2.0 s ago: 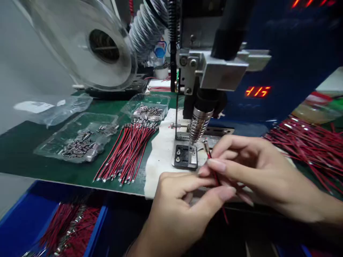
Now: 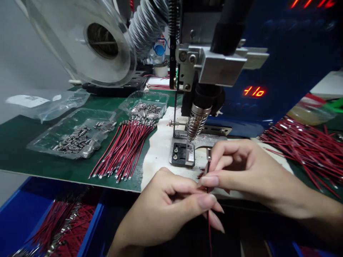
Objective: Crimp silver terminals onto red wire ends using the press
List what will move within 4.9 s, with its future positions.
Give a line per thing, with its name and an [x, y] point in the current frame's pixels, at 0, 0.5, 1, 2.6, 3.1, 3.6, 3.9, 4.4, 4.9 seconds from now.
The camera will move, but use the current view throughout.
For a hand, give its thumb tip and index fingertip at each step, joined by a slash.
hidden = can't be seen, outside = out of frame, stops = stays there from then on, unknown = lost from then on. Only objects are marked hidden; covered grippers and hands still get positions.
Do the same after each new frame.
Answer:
left hand: [219, 200]/[227, 219] [219, 203]/[221, 221] [220, 202]/[223, 221] [116, 137]/[106, 150] [132, 132]/[122, 137] [129, 130]/[121, 137] [136, 133]/[124, 137] [132, 134]/[123, 138] [136, 132]/[123, 142]

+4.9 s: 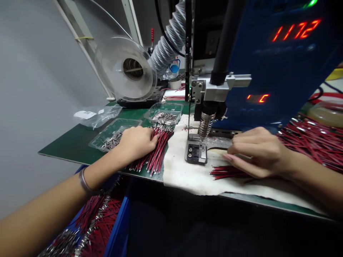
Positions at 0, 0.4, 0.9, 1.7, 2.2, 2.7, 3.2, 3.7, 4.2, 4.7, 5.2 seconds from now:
red and black wire: hidden hidden hidden [247, 167] [239, 149] [231, 147] stops
left hand: [158, 135]/[148, 143] [157, 133]/[150, 140] [128, 135]/[125, 136] [123, 141]/[122, 142] [158, 133]/[160, 133] [196, 139]/[195, 140] [201, 142]/[200, 143] stops
right hand: [226, 155]/[235, 162] [227, 161]/[229, 162] [227, 166]/[224, 169] [231, 166]/[231, 168] [220, 150]/[217, 150] [213, 149]/[210, 147] [213, 146]/[211, 149] stops

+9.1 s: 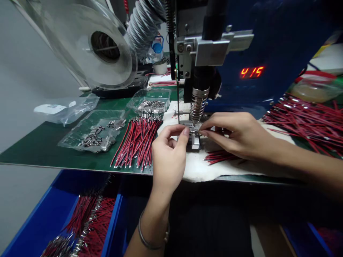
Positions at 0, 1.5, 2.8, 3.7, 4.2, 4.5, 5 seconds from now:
red and black wire: [224, 132] [224, 133] [239, 149] hidden hidden hidden hidden
silver terminal: [191, 131] [193, 132] [210, 135] hidden hidden hidden hidden
left hand: [191, 128]/[188, 129] [181, 124]/[179, 141] [224, 155]/[227, 150] [146, 124]/[137, 137] [101, 123]/[93, 123] [107, 130]/[103, 129] [109, 128]/[108, 127]
right hand: [204, 133]/[201, 135] [206, 132]/[201, 134] [221, 140]/[222, 147] [222, 154]/[219, 155] [220, 153]/[213, 157] [219, 151]/[214, 155] [239, 164]/[235, 159]

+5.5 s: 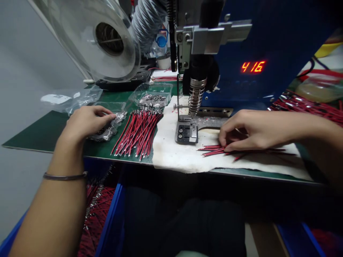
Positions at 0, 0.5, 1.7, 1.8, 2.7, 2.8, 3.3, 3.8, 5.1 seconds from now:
red and black wire: [236, 147] [235, 140] [227, 128] [226, 126] [220, 125] stops
silver terminal: hidden hidden [123, 105] [157, 121] [174, 129] [181, 124] [189, 121] stops
left hand: [116, 117]/[112, 118] [111, 121]/[112, 121] [118, 106]/[121, 103] [152, 125]/[156, 123] [169, 133]/[172, 131] [178, 129]/[177, 127] [189, 120]/[188, 120] [189, 122]/[187, 122] [188, 121]/[188, 124]
right hand: [226, 153]/[227, 151] [225, 142]/[222, 143] [212, 133]/[211, 137] [210, 133]/[207, 133] [206, 127]/[199, 128] [205, 128]/[200, 128] [202, 126]/[201, 128] [201, 124]/[200, 127] [200, 125]/[201, 130]

